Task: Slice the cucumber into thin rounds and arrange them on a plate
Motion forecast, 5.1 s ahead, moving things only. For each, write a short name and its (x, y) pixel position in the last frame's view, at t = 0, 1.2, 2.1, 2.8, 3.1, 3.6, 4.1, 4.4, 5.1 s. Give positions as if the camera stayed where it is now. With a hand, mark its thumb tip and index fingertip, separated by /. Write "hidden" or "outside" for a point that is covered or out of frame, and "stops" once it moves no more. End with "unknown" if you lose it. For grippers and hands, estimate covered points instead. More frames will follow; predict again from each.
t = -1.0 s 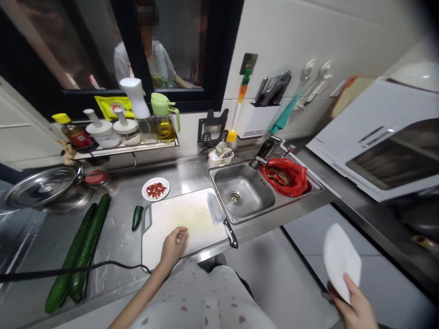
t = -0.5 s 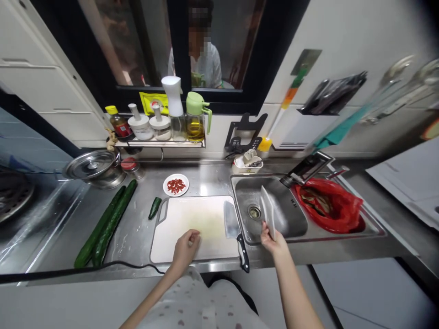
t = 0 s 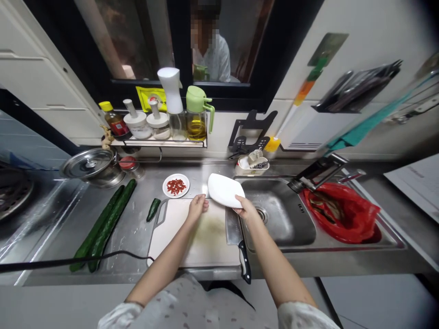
white square plate: (226, 191) (209, 185) stops
black-handled cleaver: (237, 239) (237, 239) (237, 239) (237, 239) (237, 237) (237, 235) (237, 238) (238, 239) (218, 225)
short cucumber piece: (154, 209) (154, 209) (154, 209) (154, 206) (154, 205) (153, 203) (172, 217) (183, 225) (186, 228)
left hand: (206, 194)/(206, 197) (195, 191)/(195, 193) (194, 192)/(192, 191) (155, 204)/(154, 200) (157, 206)/(153, 199) (156, 205)/(152, 198) (168, 214)/(171, 205) (185, 226)/(185, 221) (190, 230)/(188, 223)
right hand: (234, 196)/(234, 195) (218, 190)/(223, 189) (217, 189)/(227, 187) (241, 225)/(246, 226) (237, 241)/(243, 236) (235, 241)/(242, 237) (234, 243)/(242, 241) (238, 242)/(240, 241) (220, 235)/(221, 231)

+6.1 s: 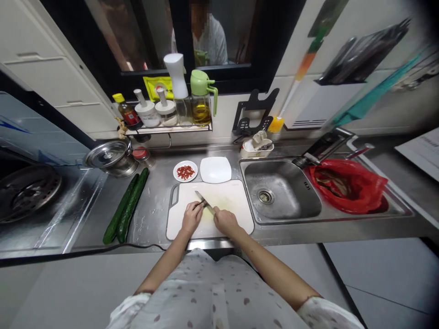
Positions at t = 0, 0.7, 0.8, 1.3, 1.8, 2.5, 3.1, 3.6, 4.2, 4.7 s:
black-handled cleaver: (209, 207) (208, 207) (208, 207) (213, 214) (209, 209) (211, 211) (211, 208) (215, 212) (218, 212) (223, 215)
left hand: (202, 209)/(205, 203) (203, 208)/(205, 204) (202, 208)/(206, 204) (203, 208)/(205, 204) (203, 208)/(206, 205) (203, 208)/(205, 205) (202, 208)/(205, 205) (202, 208)/(202, 204) (205, 203)/(203, 196) (212, 206)/(213, 202)
right hand: (217, 214)/(215, 212) (216, 214)/(213, 213) (215, 213)/(213, 212) (221, 222)/(218, 220) (216, 216)/(212, 215) (217, 218)/(214, 217) (219, 216)/(217, 213) (224, 219)/(222, 216) (224, 221)/(223, 208) (227, 223)/(225, 210)

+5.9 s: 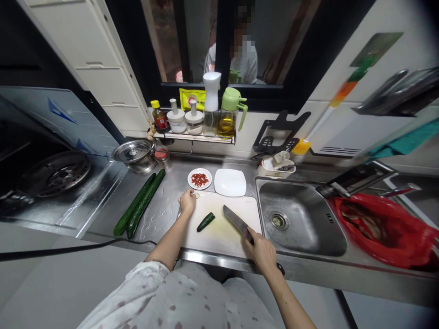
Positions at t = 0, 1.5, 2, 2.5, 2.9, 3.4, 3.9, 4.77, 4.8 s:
black-handled cleaver: (241, 227) (220, 219) (219, 221) (217, 219) (216, 217) (220, 223) stops
left hand: (192, 194)/(194, 192) (209, 220)/(214, 215) stops
right hand: (247, 237)/(248, 229) (226, 227)/(226, 226) (225, 227)/(225, 227) (224, 226)/(223, 225) (223, 225)/(222, 225) (226, 231)/(225, 230) stops

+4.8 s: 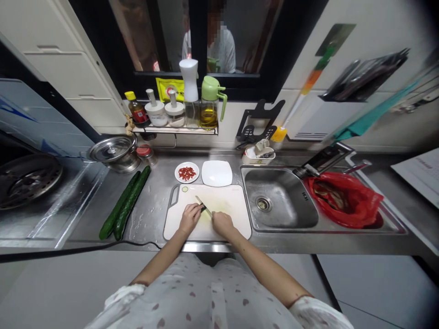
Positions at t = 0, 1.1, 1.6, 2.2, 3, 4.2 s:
left hand: (200, 210)/(204, 206) (200, 211)/(204, 206) (200, 210)/(204, 206) (200, 210)/(204, 206) (200, 209)/(204, 206) (190, 203)/(190, 199)
right hand: (215, 218)/(213, 217) (218, 222)/(215, 221) (215, 218)/(213, 219) (212, 213)/(209, 211) (222, 225)/(220, 225) (218, 215)/(217, 211)

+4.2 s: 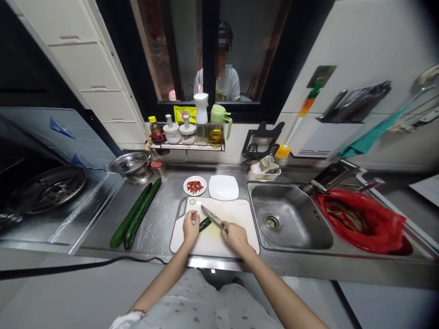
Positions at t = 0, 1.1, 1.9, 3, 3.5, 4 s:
black-handled cleaver: (217, 221) (230, 230) (231, 222) (231, 221) (232, 222) (226, 215)
short cucumber piece: (204, 224) (212, 218) (202, 226) stops
thin cucumber slice: (214, 216) (219, 217) (195, 203) stops
left hand: (197, 215)/(197, 212) (218, 217)/(219, 216) (193, 204)/(193, 202) (193, 201)/(195, 201) (191, 207)/(192, 204) (201, 221)/(204, 219)
right hand: (224, 229)/(223, 225) (237, 239)/(234, 226) (237, 231)/(237, 226) (238, 231)/(237, 227) (239, 230)/(238, 227) (231, 225)/(231, 226)

